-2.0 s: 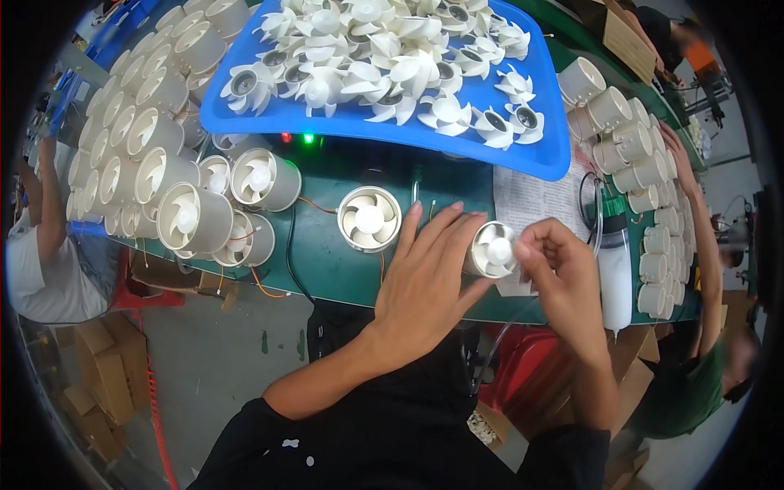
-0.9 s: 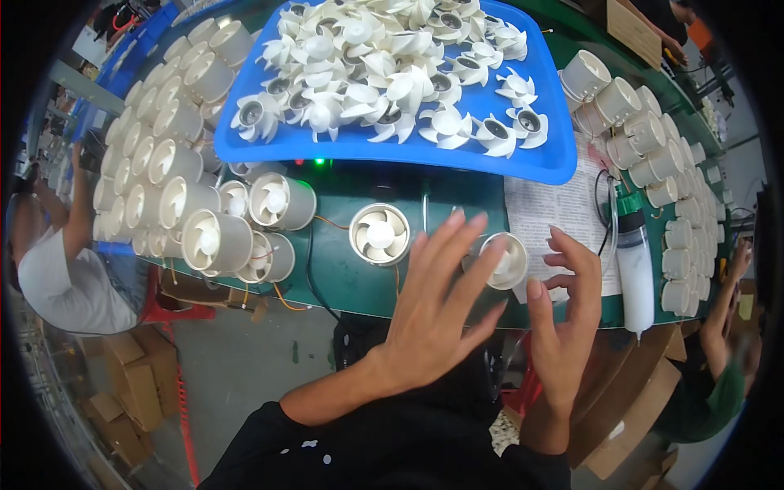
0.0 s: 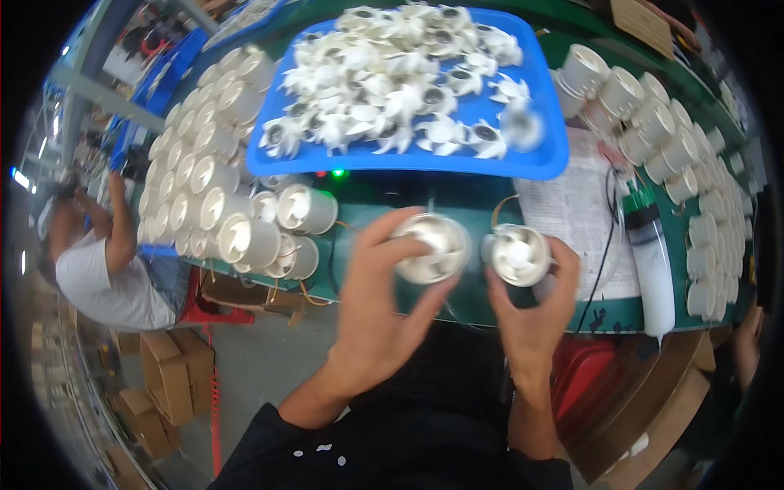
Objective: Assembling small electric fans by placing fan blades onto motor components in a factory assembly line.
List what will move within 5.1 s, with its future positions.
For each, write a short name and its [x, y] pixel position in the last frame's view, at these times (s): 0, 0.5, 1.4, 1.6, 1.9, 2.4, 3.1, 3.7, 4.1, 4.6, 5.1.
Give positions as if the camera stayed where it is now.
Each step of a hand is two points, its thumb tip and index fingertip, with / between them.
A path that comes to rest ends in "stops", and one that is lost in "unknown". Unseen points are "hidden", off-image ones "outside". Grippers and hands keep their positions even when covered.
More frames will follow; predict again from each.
white assembled fan unit: [517, 255] [547, 247] [240, 317] [117, 177] [131, 179] [159, 182] hidden hidden hidden hidden hidden
white assembled fan unit: [431, 247] [358, 249] [188, 253] [115, 213] [123, 206] [152, 207] hidden hidden hidden hidden hidden
left hand: [445, 277]/[428, 237] [520, 242]/[508, 215] [216, 279]/[196, 254] [104, 202]/[105, 197] [122, 188]/[116, 197] [149, 186]/[144, 199] [111, 190]/[113, 171] [416, 268]/[414, 268] [426, 263]/[427, 266] stops
right hand: [494, 275]/[541, 235] [529, 267]/[554, 229] [608, 246]/[606, 216] [600, 247]/[604, 220] [584, 243]/[587, 221] [574, 244]/[575, 233] [543, 263]/[546, 250] [707, 313]/[712, 302] [711, 300]/[708, 299] [709, 275]/[711, 266] [684, 246]/[685, 239]

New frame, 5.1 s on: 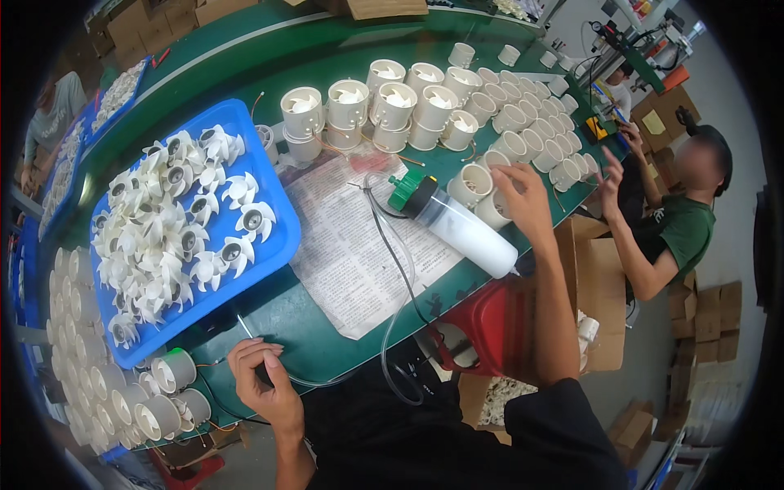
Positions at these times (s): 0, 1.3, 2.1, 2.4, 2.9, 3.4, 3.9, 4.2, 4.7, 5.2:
white cylindrical fan housing with motor: hidden hidden hidden [528, 177] [351, 350] [303, 343] stops
white cylindrical fan housing with motor: hidden hidden hidden [507, 141] [309, 310] [285, 295] stops
white cylindrical fan housing with motor: hidden hidden hidden hidden [339, 268] [312, 273] stops
white dispenser bottle with green cap: [457, 225] [457, 225] [457, 225] [457, 225] [457, 225] [457, 225] [448, 203] [514, 187] [498, 181] [535, 217]
left hand: [270, 352]/[273, 355] [266, 353]/[271, 356] [270, 352]/[273, 354] [279, 347]/[278, 351] [298, 354]/[268, 341] [346, 355]/[276, 305] [338, 352]/[271, 317] [343, 347]/[288, 313] [336, 348]/[291, 318] [338, 353]/[293, 317]
right hand: [495, 175]/[494, 167] [517, 199]/[484, 172] [497, 183]/[482, 170] [543, 162]/[531, 145] [373, 305]/[341, 301] [373, 319]/[366, 278] [435, 217]/[440, 167] [561, 149]/[515, 85] [613, 153]/[521, 54] [543, 179]/[525, 129]

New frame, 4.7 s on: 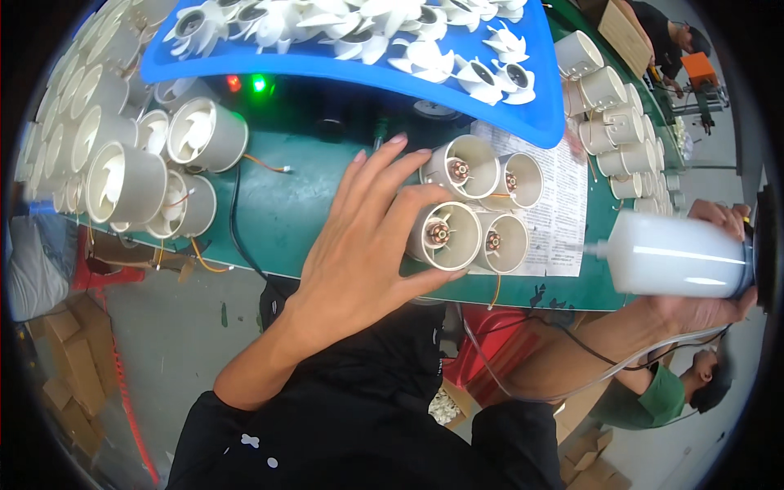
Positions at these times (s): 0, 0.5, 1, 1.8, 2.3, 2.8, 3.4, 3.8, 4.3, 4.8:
white dispenser bottle with green cap: [681, 255] [653, 294] [604, 249] [600, 239] [604, 242] [610, 255] [596, 241] [610, 245] [596, 240] [599, 240]
left hand: [443, 265]/[442, 196] [435, 271]/[443, 197] [444, 272]/[445, 194] [459, 267]/[451, 189] stops
right hand: [745, 304]/[739, 209] [685, 278]/[684, 235] [715, 235]/[693, 173] [716, 326]/[710, 190] [714, 329]/[715, 208] [711, 345]/[722, 232] [743, 325]/[729, 165] [727, 302]/[709, 194] [737, 325]/[726, 171] [744, 318]/[727, 154]

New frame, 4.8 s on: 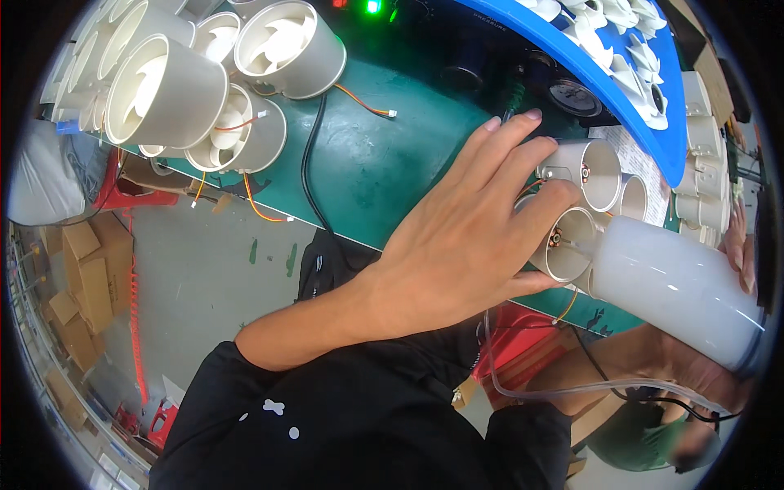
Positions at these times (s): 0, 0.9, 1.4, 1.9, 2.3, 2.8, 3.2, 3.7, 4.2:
white dispenser bottle with green cap: [680, 293] [684, 294] [694, 268] [693, 265] [693, 265] [697, 267] [693, 261] stops

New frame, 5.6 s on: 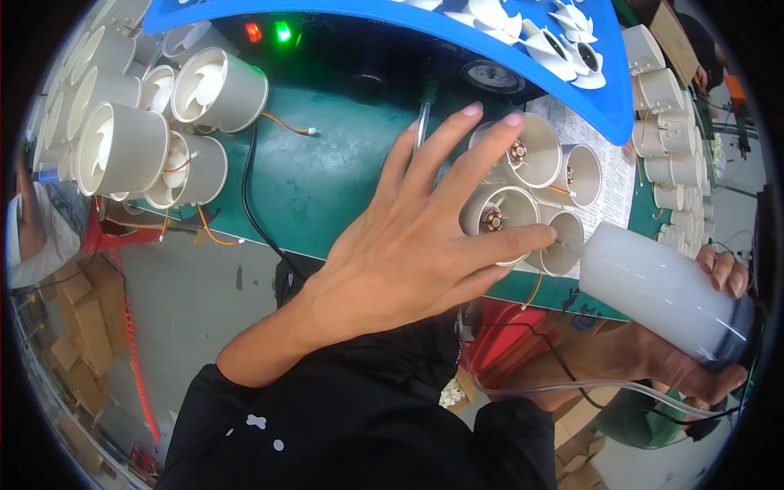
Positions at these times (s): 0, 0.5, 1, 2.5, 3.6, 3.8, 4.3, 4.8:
white cylindrical fan housing with motor: [500, 220] [500, 220] [500, 220] [500, 220] [500, 220] [504, 240] [423, 157] [447, 146]
white dispenser bottle with green cap: [665, 294] [667, 294] [690, 252] [683, 229] [689, 291] [643, 232] [635, 231] [635, 231]
left hand: [484, 268]/[533, 239] [481, 265]/[534, 238] [477, 266]/[538, 241] [475, 268]/[537, 239] [496, 267]/[496, 168] [495, 273]/[495, 188] [458, 206]/[404, 114] [483, 186]/[432, 88]

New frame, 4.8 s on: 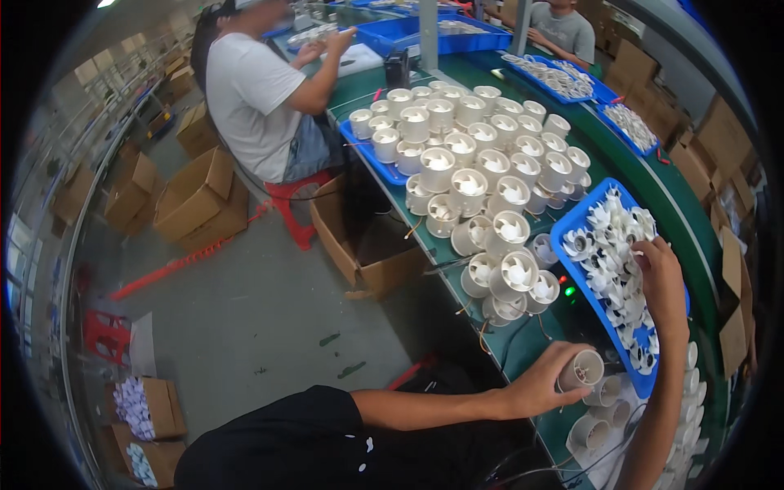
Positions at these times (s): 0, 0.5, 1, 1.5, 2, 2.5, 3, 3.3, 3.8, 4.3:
white cylindrical fan housing with motor: [581, 371] [581, 369] [574, 369] [577, 390] [577, 394] [577, 394] [576, 396] [573, 388] [410, 263] [401, 136]
white plastic fan blade: hidden [631, 249] [646, 321] [584, 416] [575, 402] [574, 396] [574, 398] [569, 391] [393, 262] [400, 127]
left hand: [583, 393]/[589, 346] [583, 392]/[587, 346] [571, 396]/[581, 347] [560, 412]/[591, 371] [559, 413]/[592, 375] [561, 415]/[589, 374] [559, 415]/[589, 377] [561, 412]/[587, 369] [431, 298]/[381, 206] [410, 143]/[389, 120]
right hand: [639, 260]/[635, 241] [636, 259]/[631, 243] [648, 346]/[652, 333] [587, 435]/[588, 430] [588, 405]/[590, 405] [597, 396]/[605, 394] [597, 401]/[586, 412] [624, 418]/[604, 447] [580, 444]/[573, 461] [579, 440]/[574, 456]

